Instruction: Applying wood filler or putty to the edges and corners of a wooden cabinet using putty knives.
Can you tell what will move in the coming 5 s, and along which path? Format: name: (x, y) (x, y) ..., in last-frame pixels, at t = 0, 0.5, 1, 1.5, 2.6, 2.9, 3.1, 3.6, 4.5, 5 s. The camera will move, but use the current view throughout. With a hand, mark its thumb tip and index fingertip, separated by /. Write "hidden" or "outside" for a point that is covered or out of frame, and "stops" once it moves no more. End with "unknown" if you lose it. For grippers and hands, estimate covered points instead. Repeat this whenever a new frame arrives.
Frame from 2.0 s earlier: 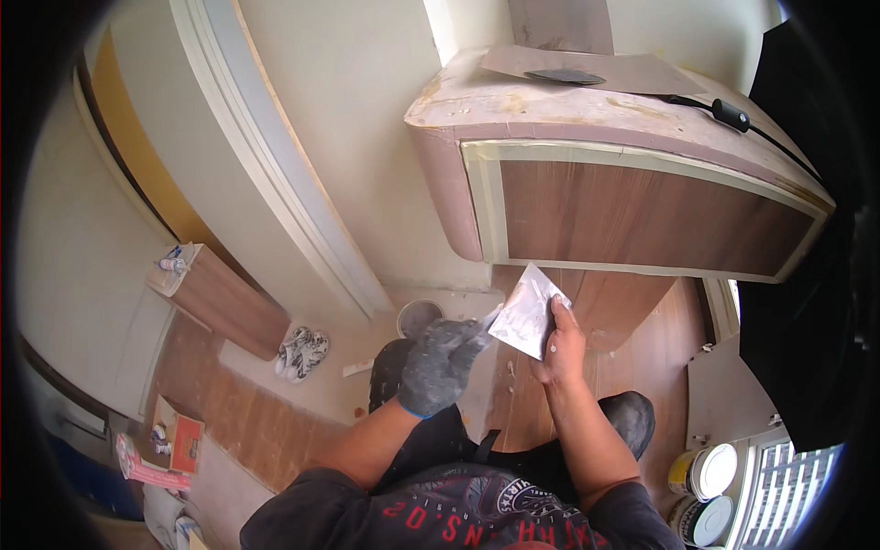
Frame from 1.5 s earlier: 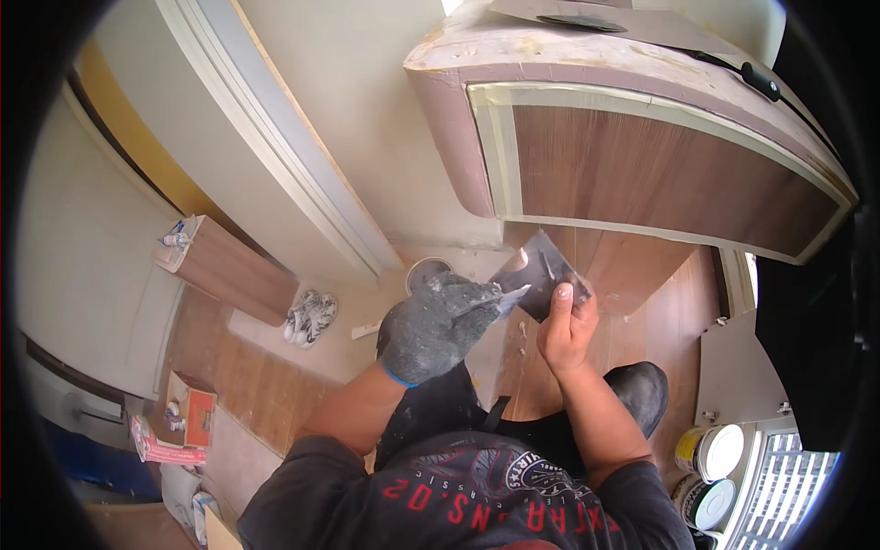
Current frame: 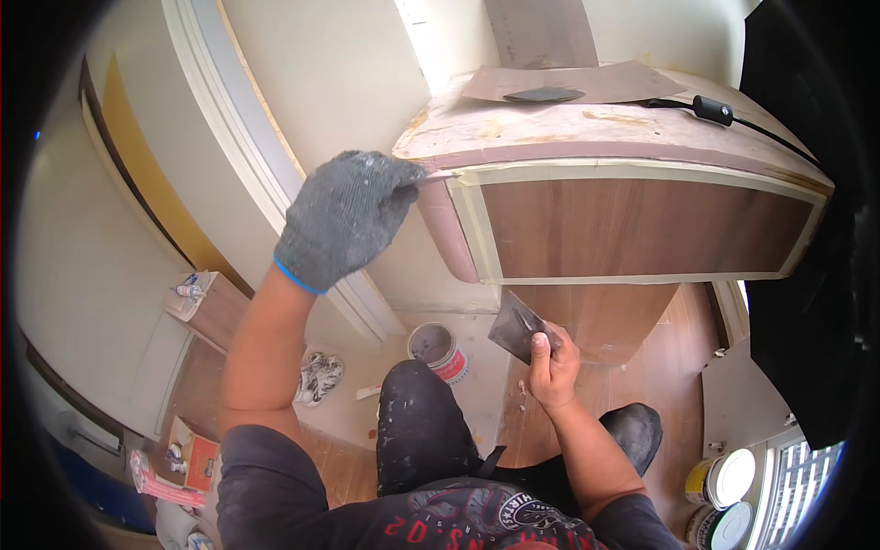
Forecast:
metal putty scraper blade: (432, 177) (412, 149) (413, 148) (420, 123) (457, 337) (413, 224) (415, 201) (391, 193) (378, 198) (380, 162)
metal scraper blade with putty: (520, 327) (522, 325) (519, 326) (519, 327) (500, 362) (527, 337) (521, 343) (521, 341) (521, 342) (533, 336)
left hand: (409, 188)/(411, 170) (390, 148)/(393, 134) (391, 144)/(393, 127) (399, 122)/(400, 105) (449, 322)/(449, 306) (409, 226)/(390, 217) (416, 196)/(396, 194) (382, 186)/(367, 182) (368, 190)/(358, 184) (370, 141)/(354, 135)
right hand: (537, 332)/(534, 324) (540, 329)/(537, 320) (538, 329)/(536, 320) (536, 330)/(537, 321) (520, 326)/(497, 325) (550, 311)/(526, 304) (541, 316)/(519, 310) (544, 314)/(523, 307) (542, 314)/(522, 308) (550, 316)/(530, 307)

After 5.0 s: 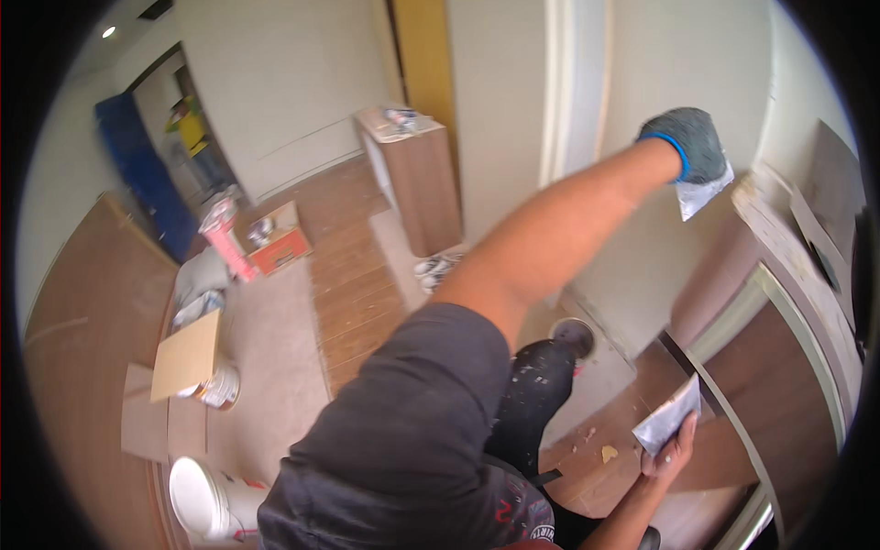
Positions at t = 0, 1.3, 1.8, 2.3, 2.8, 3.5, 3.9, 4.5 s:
metal putty scraper blade: (704, 190) (639, 392) (598, 296) (551, 370) (608, 369) (556, 314) (561, 328) (629, 388)
metal scraper blade with putty: (668, 417) (685, 389) (619, 380) (631, 375) (643, 368) (637, 374) (650, 372) (687, 406)
left hand: (712, 168)/(698, 147) (618, 423)/(631, 417) (591, 279)/(596, 254) (572, 339)/(571, 323) (578, 384)/(607, 371) (547, 309)/(550, 303) (558, 324)/(561, 313) (602, 385)/(611, 367)
right hand: (693, 414)/(686, 393) (695, 404)/(685, 401) (646, 367)/(630, 356) (655, 371)/(634, 363) (656, 364)/(645, 348) (662, 371)/(647, 352) (667, 374)/(658, 356) (696, 412)/(681, 406)

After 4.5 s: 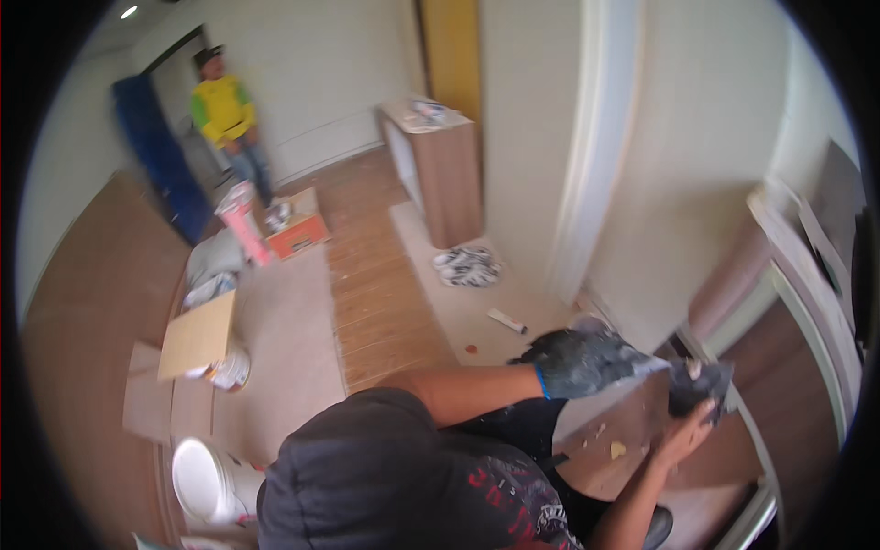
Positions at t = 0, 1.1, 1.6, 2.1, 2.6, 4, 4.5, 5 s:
metal scraper blade with putty: (700, 388) (735, 414) stops
right hand: (709, 393)/(693, 389) (741, 425)/(734, 414) stops

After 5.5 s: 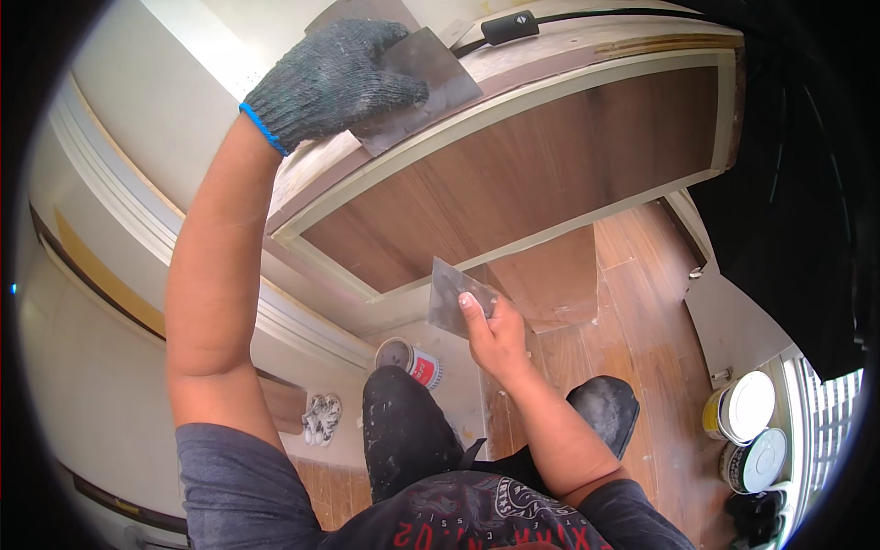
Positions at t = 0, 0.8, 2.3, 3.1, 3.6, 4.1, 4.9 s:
metal putty scraper blade: (422, 89) (389, 106) (333, 129) (310, 151) (315, 160) (364, 307) (379, 348)
metal scraper blade with putty: (458, 298) (458, 300) (455, 304) (452, 306) (450, 309) (428, 341) (415, 340)
left hand: (412, 84)/(393, 41) (380, 108)/(357, 62) (317, 124)/(305, 90) (296, 156)/(285, 123) (305, 169)/(295, 131) (354, 317)/(344, 296) (365, 358)/(368, 342)
right hand: (465, 295)/(464, 291) (465, 294)/(465, 296) (462, 298)/(462, 298) (457, 300)/(460, 299) (454, 302)/(460, 301) (444, 310)/(427, 305) (416, 343)/(417, 334)

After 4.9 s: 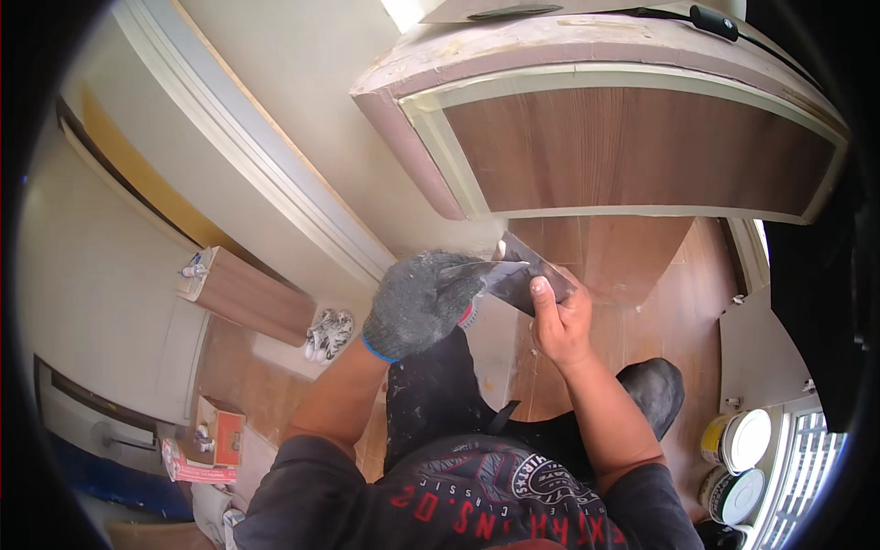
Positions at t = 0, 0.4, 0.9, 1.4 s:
metal putty scraper blade: (498, 272) (414, 85) (420, 54) (423, 62)
left hand: (476, 281)/(485, 263) (389, 94)/(377, 68) (399, 62)/(387, 31) (407, 66)/(400, 43)

